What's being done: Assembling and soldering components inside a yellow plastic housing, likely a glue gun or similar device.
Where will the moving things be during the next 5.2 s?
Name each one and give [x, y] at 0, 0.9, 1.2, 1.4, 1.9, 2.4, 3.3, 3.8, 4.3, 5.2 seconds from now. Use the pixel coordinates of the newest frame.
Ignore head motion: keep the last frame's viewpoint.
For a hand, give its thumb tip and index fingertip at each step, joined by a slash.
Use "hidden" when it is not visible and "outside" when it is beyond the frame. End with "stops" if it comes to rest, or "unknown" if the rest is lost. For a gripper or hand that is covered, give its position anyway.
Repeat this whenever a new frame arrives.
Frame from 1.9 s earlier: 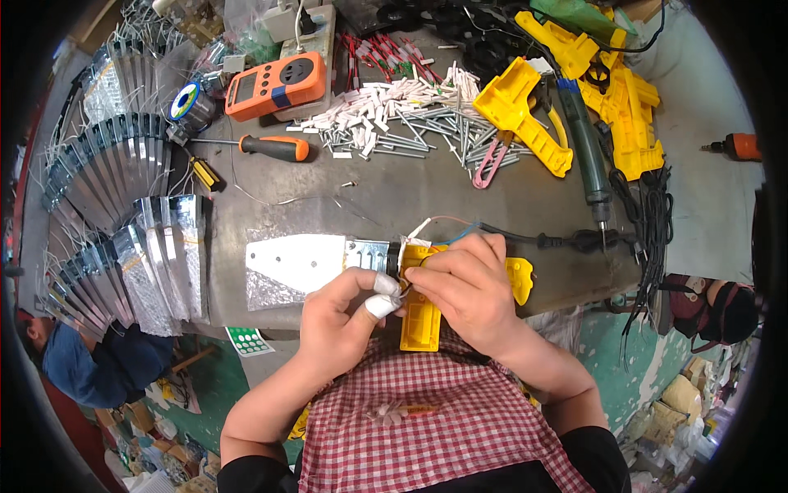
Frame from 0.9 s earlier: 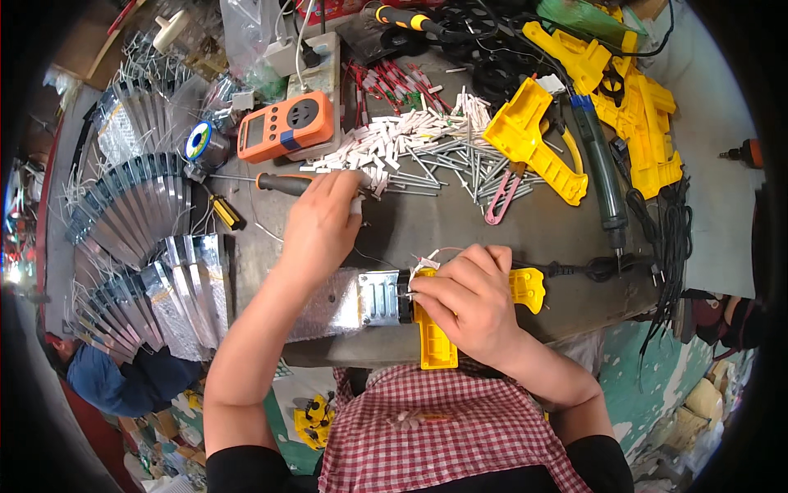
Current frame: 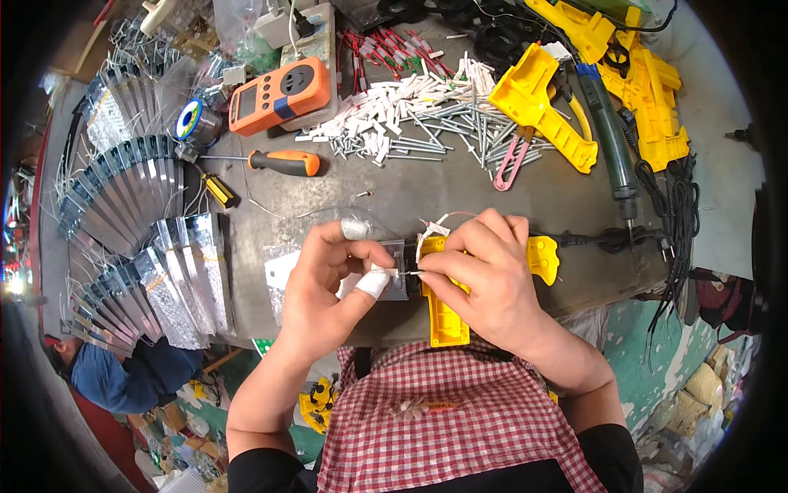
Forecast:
yellow housing assembly with white heating plate: [438, 271] [443, 273] [439, 268] [437, 269] [436, 271] [439, 271] [441, 267] [444, 258] [436, 262] [447, 257]
small white insulating sleeve: [392, 271] [406, 268] [401, 265] [403, 268] [408, 271] [415, 262] hidden hidden hidden hidden
left hand: [380, 279]/[361, 233] [396, 276]/[384, 243] [396, 273]/[377, 235] [400, 276]/[387, 240] [379, 277]/[383, 259] [382, 271]/[379, 249] [435, 271]/[397, 202] [423, 251]/[419, 234] [419, 247]/[407, 211] [209, 166]/[199, 152]
right hand: [431, 280]/[434, 270] [428, 279]/[433, 260] [430, 276]/[435, 265] [429, 277]/[432, 268] [427, 282]/[432, 271] [430, 276]/[436, 260] [449, 230]/[442, 212] [454, 234]/[453, 222] [462, 234]/[458, 222] [603, 175]/[604, 164]

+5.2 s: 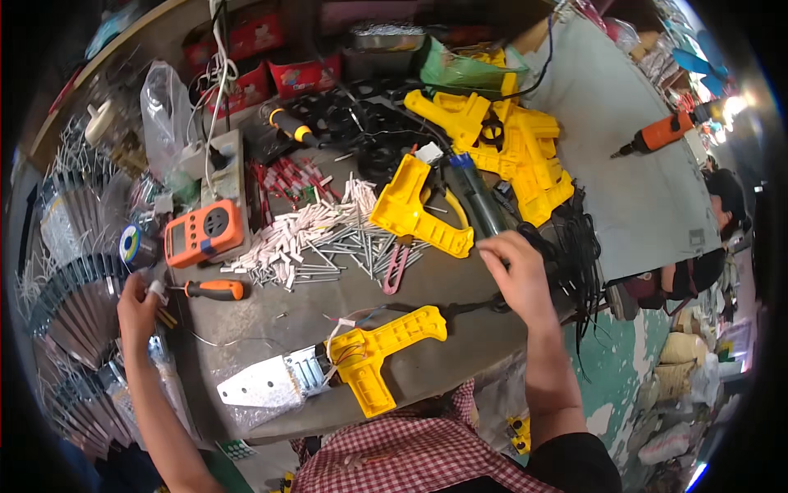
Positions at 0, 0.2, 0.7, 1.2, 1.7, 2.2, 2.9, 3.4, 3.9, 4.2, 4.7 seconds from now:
small white square piece: [428, 153] [428, 153] [428, 153] [448, 206] [482, 316] [437, 434] [511, 393] [505, 395] [486, 393] [482, 393] [475, 393]
left hand: [150, 283]/[140, 267] [154, 292]/[138, 266] [219, 312]/[211, 272] [314, 350]/[317, 322] [384, 301]/[411, 255] [341, 443]/[362, 418] [323, 393]/[326, 370] [310, 348]/[315, 335] [310, 349]/[310, 326] [306, 359]/[272, 306] [321, 397]/[283, 339]
right hand: [487, 251]/[486, 242] [459, 155]/[459, 146] [456, 124]/[453, 113] [399, 124]/[403, 111] [438, 249]/[429, 233] [430, 423]/[397, 410] [489, 373]/[464, 360] [486, 367]/[465, 357] [466, 367]/[445, 356] [447, 367]/[426, 357] [443, 368]/[421, 357]

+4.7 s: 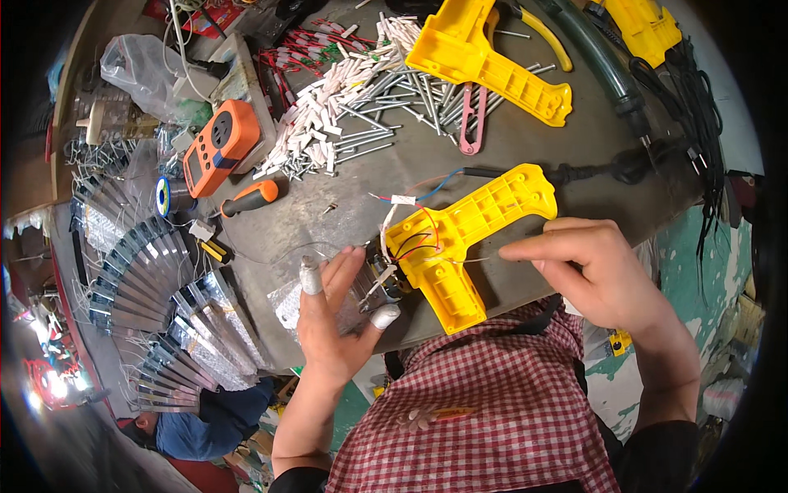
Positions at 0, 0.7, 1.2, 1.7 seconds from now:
small white square piece: [585, 305] [572, 303] stops
left hand: [391, 308]/[322, 247] [387, 306]/[323, 246] [388, 305]/[303, 255] [389, 306]/[311, 255]

